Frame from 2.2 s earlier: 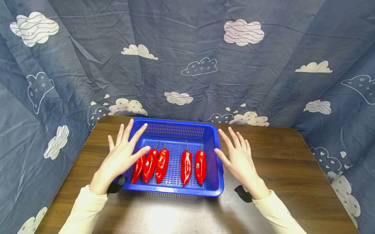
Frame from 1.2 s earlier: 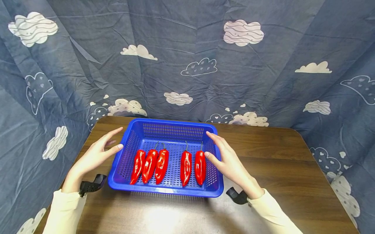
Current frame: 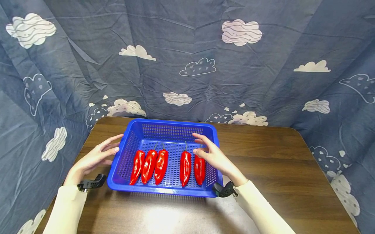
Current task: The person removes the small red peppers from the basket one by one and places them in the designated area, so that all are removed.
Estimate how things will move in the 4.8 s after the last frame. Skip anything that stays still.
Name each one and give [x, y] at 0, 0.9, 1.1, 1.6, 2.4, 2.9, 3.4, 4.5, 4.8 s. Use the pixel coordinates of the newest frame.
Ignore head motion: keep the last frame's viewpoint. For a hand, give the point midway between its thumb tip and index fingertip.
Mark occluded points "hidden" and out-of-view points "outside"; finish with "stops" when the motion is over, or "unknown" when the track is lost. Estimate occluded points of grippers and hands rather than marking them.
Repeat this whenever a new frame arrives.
red pepper: [185, 168] [185, 168] [185, 168] [185, 168] [184, 169] [184, 170] [184, 169] [183, 160] [185, 159]
left hand: [127, 142] [137, 143] stops
right hand: [198, 142] [193, 146] [192, 147] [190, 152] [185, 158] [184, 161] [184, 159] [186, 149] [188, 147]

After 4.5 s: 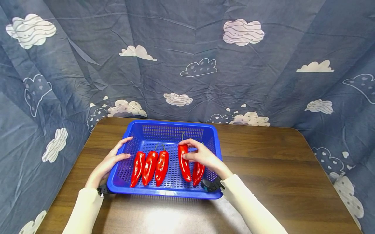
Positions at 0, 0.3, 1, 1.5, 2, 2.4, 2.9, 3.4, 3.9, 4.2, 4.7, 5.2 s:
red pepper: [184, 162] [186, 160] [198, 159] [206, 158] [217, 157] [223, 157] [229, 159] [232, 163] [233, 166] stops
right hand: [186, 150] [189, 148] [200, 145] [209, 144] [220, 143] [226, 143] [233, 145] [235, 150] [236, 153] [235, 154] [234, 155] [239, 152]

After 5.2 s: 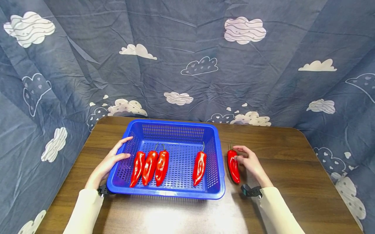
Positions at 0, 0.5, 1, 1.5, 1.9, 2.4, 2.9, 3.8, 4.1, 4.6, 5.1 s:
red pepper: [200, 168] [200, 168] [200, 168] [200, 168] [200, 168] [200, 168] [195, 169] [192, 167] stops
right hand: [239, 152] [239, 145] [229, 140] [216, 140] [206, 142] [198, 148] [194, 150] [195, 155] [192, 159] stops

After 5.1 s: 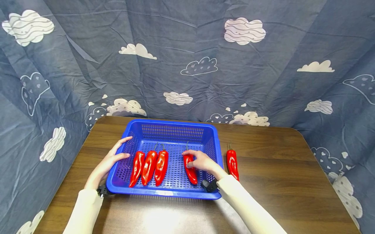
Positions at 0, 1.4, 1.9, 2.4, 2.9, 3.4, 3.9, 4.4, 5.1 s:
red pepper: [190, 168] [191, 161] [194, 160] [199, 158] [207, 156] [213, 156] [221, 156] [228, 157] [240, 160]
right hand: [191, 160] [192, 151] [194, 150] [200, 146] [208, 145] [215, 144] [224, 144] [231, 145] [243, 148]

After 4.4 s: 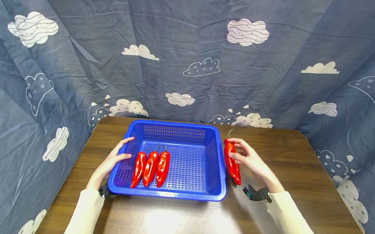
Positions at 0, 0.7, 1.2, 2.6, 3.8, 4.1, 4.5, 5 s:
red pepper: [230, 159] [242, 162] [247, 164] [244, 166] stops
right hand: [233, 147] [245, 150] [250, 153] [247, 158] [246, 149] [241, 148] [233, 145] [220, 143]

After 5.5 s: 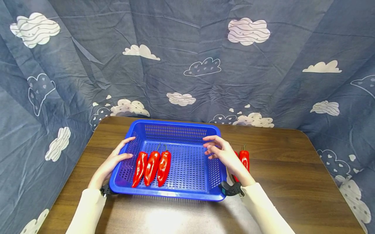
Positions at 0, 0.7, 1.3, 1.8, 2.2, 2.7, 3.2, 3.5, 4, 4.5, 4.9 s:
red pepper: [164, 168] [164, 168] [164, 168] [164, 168] [164, 168] [164, 168] [163, 170] [165, 171] [166, 167] [169, 163] [171, 160]
right hand: [211, 142] [196, 146] [185, 149] [180, 151] [175, 154] [172, 158] [170, 160] [171, 160] [171, 157] [171, 152] [173, 150]

